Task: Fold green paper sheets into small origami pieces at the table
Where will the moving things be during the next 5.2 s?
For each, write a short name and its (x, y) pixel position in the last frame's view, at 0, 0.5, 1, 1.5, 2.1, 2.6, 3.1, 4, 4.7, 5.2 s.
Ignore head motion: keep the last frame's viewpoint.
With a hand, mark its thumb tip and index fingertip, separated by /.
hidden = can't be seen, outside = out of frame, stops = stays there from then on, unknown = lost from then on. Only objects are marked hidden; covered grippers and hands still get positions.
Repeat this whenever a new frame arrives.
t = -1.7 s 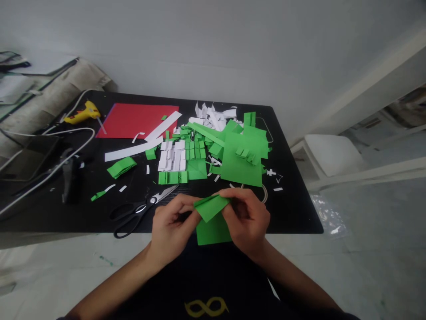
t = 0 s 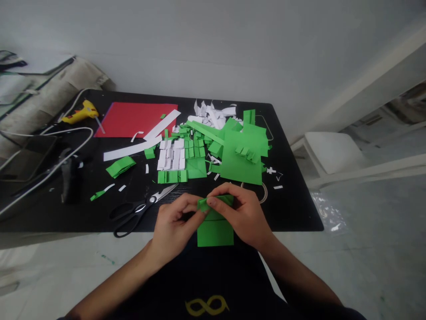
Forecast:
folded green paper sheet: (215, 221) (216, 220) (212, 217) (212, 218) (215, 219) (215, 215) (217, 218) (209, 223) (198, 224) (197, 229)
left hand: (204, 208)/(205, 209) (209, 210)/(205, 203) (207, 205)/(203, 196) (208, 202)/(204, 197) (211, 204)/(204, 205) (208, 202)/(203, 202) (210, 205)/(205, 206) (203, 202)/(205, 203) (206, 206)/(210, 203) (208, 209)/(213, 210)
right hand: (206, 199)/(207, 200) (208, 197)/(209, 200) (222, 205)/(214, 195) (226, 190)/(214, 186) (213, 201)/(214, 192) (221, 190)/(212, 189) (215, 194)/(213, 192) (210, 203)/(210, 189) (210, 201)/(206, 200) (208, 207)/(210, 209)

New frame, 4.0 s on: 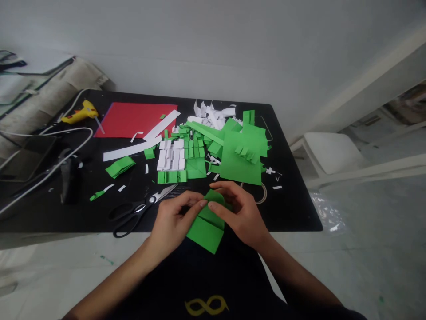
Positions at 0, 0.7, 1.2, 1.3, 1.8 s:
folded green paper sheet: (208, 223) (198, 225) (197, 229) (196, 226) (196, 179)
left hand: (203, 202)/(205, 203) (205, 206)/(209, 203) (207, 209)/(212, 210) (204, 203)/(206, 200) (210, 206)/(199, 186)
right hand: (209, 203)/(210, 189) (209, 201)/(206, 201) (207, 207)/(209, 209) (207, 204)/(211, 207) (214, 183)/(219, 187)

